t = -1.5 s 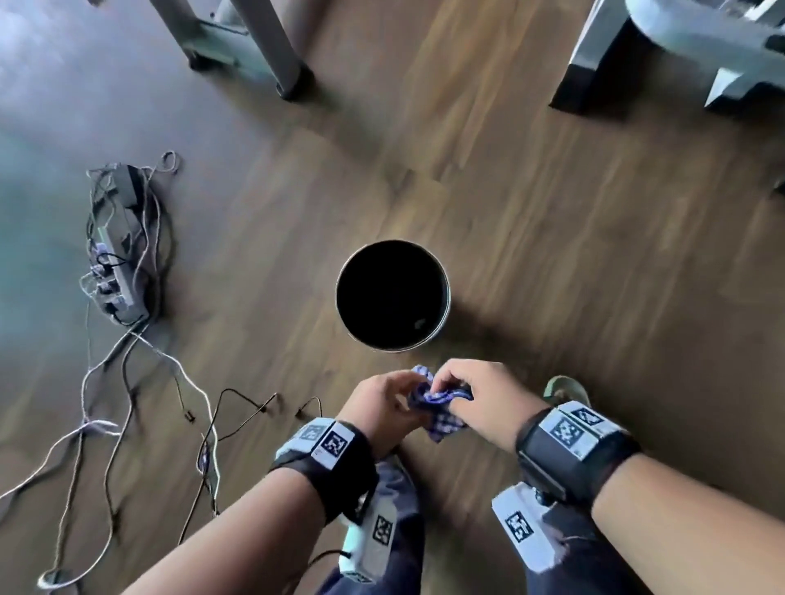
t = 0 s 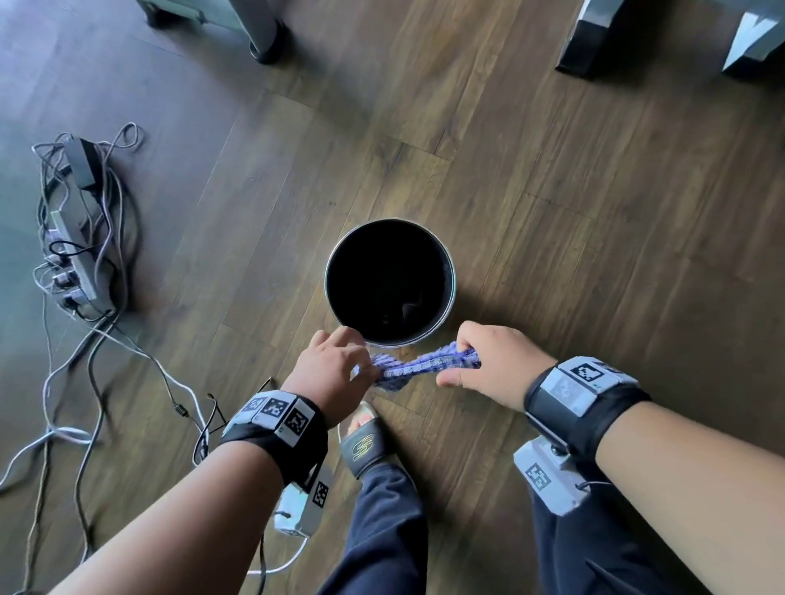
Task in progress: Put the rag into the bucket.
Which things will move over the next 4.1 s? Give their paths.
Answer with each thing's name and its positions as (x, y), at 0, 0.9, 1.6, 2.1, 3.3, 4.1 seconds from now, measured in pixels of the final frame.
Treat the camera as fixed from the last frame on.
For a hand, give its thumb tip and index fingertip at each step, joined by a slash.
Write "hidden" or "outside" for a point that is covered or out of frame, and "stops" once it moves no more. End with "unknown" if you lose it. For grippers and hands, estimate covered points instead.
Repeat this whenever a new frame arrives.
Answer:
blue and white checkered rag: (417, 366) (457, 341) (425, 357) (422, 355) (398, 306) (394, 329)
left hand: (382, 368)/(369, 377) (451, 350)/(443, 319) (429, 389)/(410, 335) (390, 365)/(401, 358) (308, 279)/(315, 253) (336, 319)/(341, 312)
right hand: (442, 370)/(467, 357) (469, 355)/(446, 315) (440, 368)/(433, 340) (439, 373)/(438, 360) (454, 247)/(440, 233) (458, 294)/(454, 303)

